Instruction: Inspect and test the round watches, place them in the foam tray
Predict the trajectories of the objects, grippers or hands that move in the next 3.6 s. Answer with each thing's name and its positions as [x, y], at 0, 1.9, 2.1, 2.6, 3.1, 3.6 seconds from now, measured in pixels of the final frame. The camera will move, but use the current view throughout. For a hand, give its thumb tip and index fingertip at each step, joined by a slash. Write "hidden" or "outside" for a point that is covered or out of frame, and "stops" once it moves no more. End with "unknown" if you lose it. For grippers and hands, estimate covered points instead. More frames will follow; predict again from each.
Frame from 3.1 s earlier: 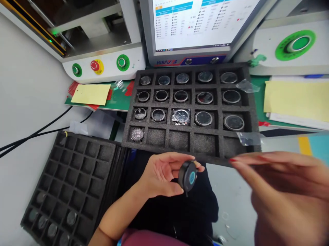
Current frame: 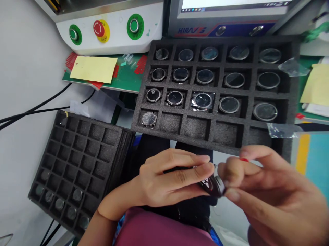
left hand: [213, 200]/[230, 169] [197, 170]/[195, 178] [195, 164]/[198, 176] [196, 162]/[206, 180] [191, 165]/[205, 181] [192, 148]/[211, 182]
right hand: [214, 183]/[231, 154] [195, 195]/[254, 188] [199, 195]/[259, 186] [201, 201]/[247, 177] unknown

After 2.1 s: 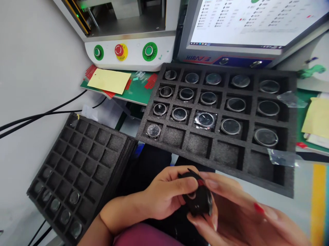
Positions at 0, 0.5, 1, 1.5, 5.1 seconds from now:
round black smartwatch: [197, 194] [196, 194] [197, 199] [195, 188] [195, 94]
left hand: [194, 179]/[197, 191] [196, 177]/[204, 196] [191, 179]/[203, 197] [193, 164]/[208, 198] [258, 190]/[252, 153]
right hand: [197, 211]/[250, 205] [198, 216]/[240, 197] unknown

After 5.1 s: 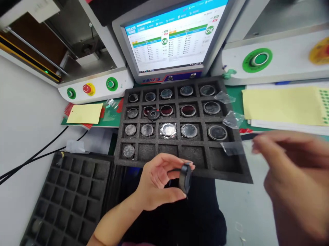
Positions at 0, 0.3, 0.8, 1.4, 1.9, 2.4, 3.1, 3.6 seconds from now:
round black smartwatch: [186, 180] [186, 192] [193, 219] [182, 208] [186, 210] [188, 208] [186, 208] [189, 216]
left hand: [189, 199]/[183, 164] [190, 211]/[179, 174] [173, 206]/[186, 196] [185, 242]/[182, 188] [194, 242]/[187, 195] [197, 240]/[191, 197] [196, 237]/[192, 198] outside/[191, 203]
right hand: [249, 137]/[257, 139] [202, 189]/[200, 179] [198, 218]/[218, 211] [205, 216]/[210, 225] [201, 224]/[204, 236] [197, 217]/[202, 228] [195, 215]/[200, 226] [203, 229]/[204, 237]

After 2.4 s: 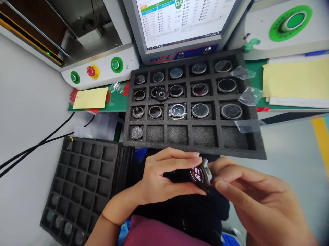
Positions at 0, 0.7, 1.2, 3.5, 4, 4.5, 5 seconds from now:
round black smartwatch: [201, 174] [200, 173] [203, 179] [194, 187] [196, 185] [196, 183] [186, 176]
left hand: [210, 201]/[208, 160] [210, 199]/[210, 160] [210, 206]/[210, 163] [187, 170]/[194, 178] [185, 165]/[203, 185] [185, 163]/[203, 184] [163, 150]/[187, 183]
right hand: [211, 182]/[215, 191] [211, 178]/[214, 189] [220, 187]/[219, 196] [195, 198]/[207, 183] [195, 200]/[215, 173] [191, 189]/[216, 167] [181, 193]/[212, 171]

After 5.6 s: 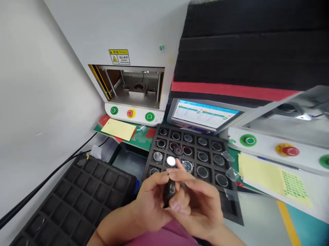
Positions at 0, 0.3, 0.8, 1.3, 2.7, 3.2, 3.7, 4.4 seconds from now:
round black smartwatch: [178, 150] [178, 150] [178, 150] [176, 145] [180, 138] [180, 138] [180, 138] [144, 92]
round black smartwatch: [169, 191] [169, 190] [219, 179] [241, 183] [197, 143] stops
round black smartwatch: [139, 87] [139, 87] [139, 87] [139, 87] hidden hidden [177, 154] [178, 153]
round black smartwatch: [288, 109] [288, 109] [288, 109] [288, 109] hidden hidden [289, 128] [203, 158]
left hand: [171, 175]/[175, 196] [172, 173]/[174, 190] [218, 161]/[225, 180] [182, 152]/[184, 148] unknown
right hand: [174, 204]/[188, 186] [177, 201]/[199, 190] [225, 185]/[277, 184] [241, 186]/[272, 186] [289, 132]/[288, 140] unknown

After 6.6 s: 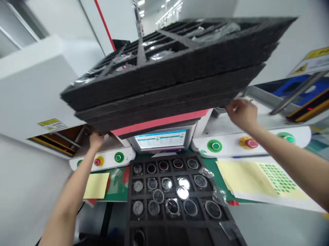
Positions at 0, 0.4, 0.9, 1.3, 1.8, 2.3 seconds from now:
round black smartwatch: [158, 196] [158, 196] [159, 198] outside outside outside
left hand: [110, 134]/[107, 131] [138, 202]/[144, 201] [167, 206]/[164, 196] outside outside outside
right hand: [214, 110]/[214, 111] [161, 159]/[164, 153] [166, 173]/[170, 169] outside outside outside

